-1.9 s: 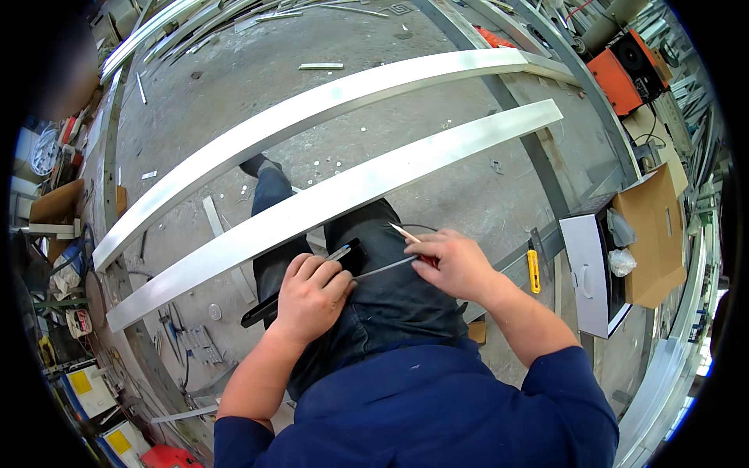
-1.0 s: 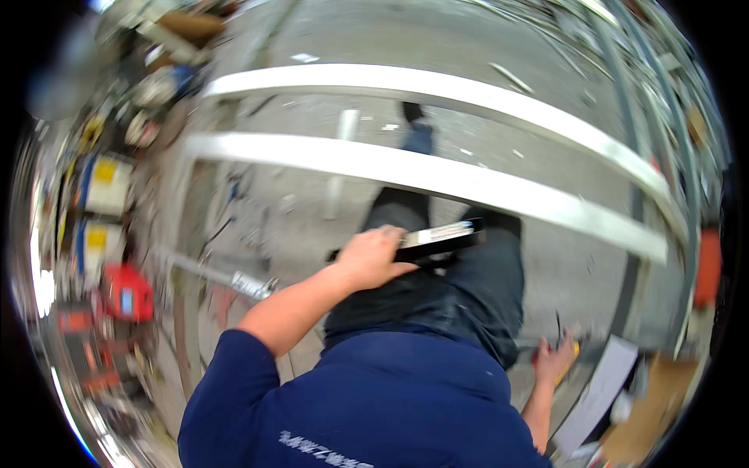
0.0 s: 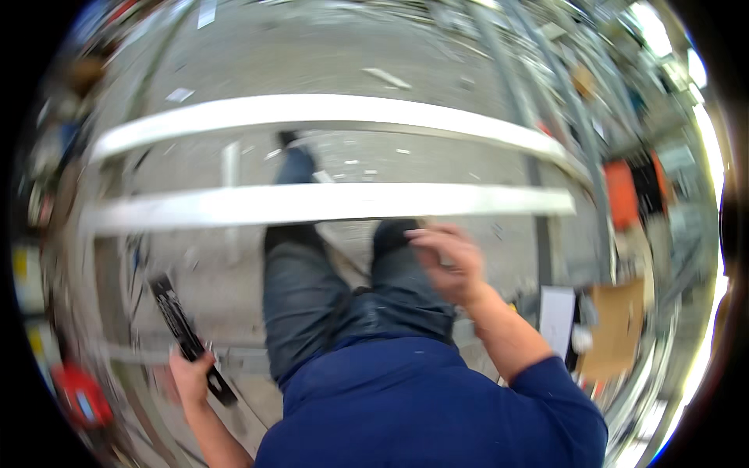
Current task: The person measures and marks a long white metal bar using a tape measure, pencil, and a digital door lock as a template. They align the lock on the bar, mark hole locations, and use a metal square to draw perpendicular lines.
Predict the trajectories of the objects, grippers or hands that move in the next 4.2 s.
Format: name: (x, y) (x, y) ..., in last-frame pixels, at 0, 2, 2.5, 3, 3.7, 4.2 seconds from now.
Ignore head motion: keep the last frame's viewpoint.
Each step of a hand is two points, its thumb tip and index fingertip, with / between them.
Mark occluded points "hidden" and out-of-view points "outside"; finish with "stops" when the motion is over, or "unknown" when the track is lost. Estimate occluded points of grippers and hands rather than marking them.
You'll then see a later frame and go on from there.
black digital door lock: (191, 339) (438, 367) (461, 362) (461, 362) (461, 362) hidden
pencil: hidden hidden hidden (508, 303) (517, 271) (499, 245)
long white metal bar: (334, 202) (334, 202) (387, 193) (374, 206) (361, 211) (246, 222)
left hand: (212, 356)/(201, 343) (365, 210)/(356, 189) (303, 235)/(302, 172) (312, 240)/(304, 189) (311, 239)/(301, 207) (162, 270)/(151, 269)
right hand: (429, 257)/(424, 247) (407, 366)/(400, 376) (435, 404)/(431, 409) (496, 300)/(487, 301) (519, 273)/(513, 268) (507, 256)/(501, 250)

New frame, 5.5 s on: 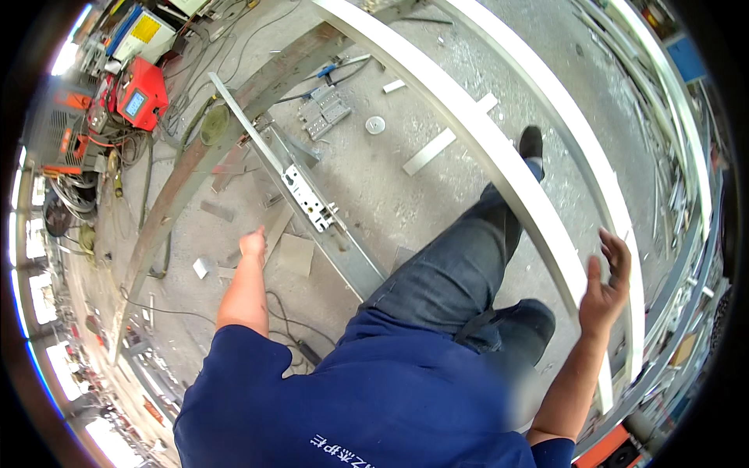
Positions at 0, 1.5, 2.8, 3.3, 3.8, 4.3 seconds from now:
triangular metal square: (276, 232) (279, 206) (318, 227) (231, 274) (404, 96) (508, 364)
left hand: (261, 225)/(262, 234) (281, 208)/(275, 204) (318, 237)/(313, 226) (219, 260)/(228, 267) (414, 147)/(419, 140) (524, 366)/(540, 374)
right hand: (591, 260)/(606, 236) (380, 87)/(392, 55) (374, 79)/(388, 57) (390, 85)/(389, 43) (570, 325)/(600, 318) (525, 351)/(514, 342)

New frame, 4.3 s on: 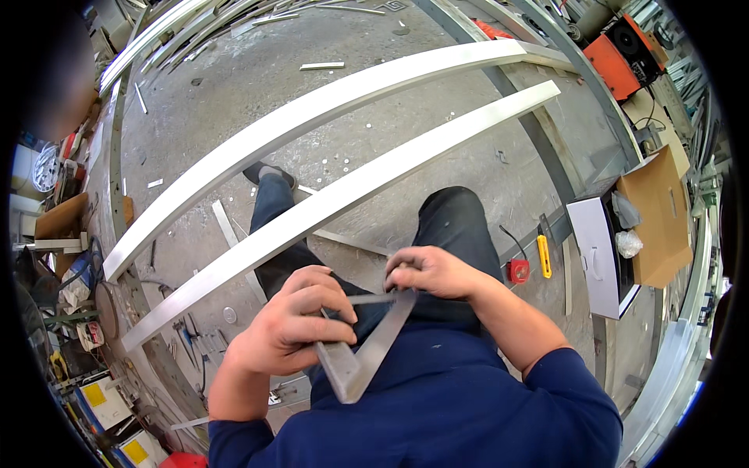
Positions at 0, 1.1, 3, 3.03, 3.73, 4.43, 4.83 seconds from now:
triangular metal square: (360, 333) (370, 193) stops
left hand: (337, 344)/(347, 334) (375, 171)/(355, 144) (385, 185)/(364, 141) stops
right hand: (388, 278)/(385, 279) (403, 201)/(400, 206) (411, 202)/(406, 204) stops

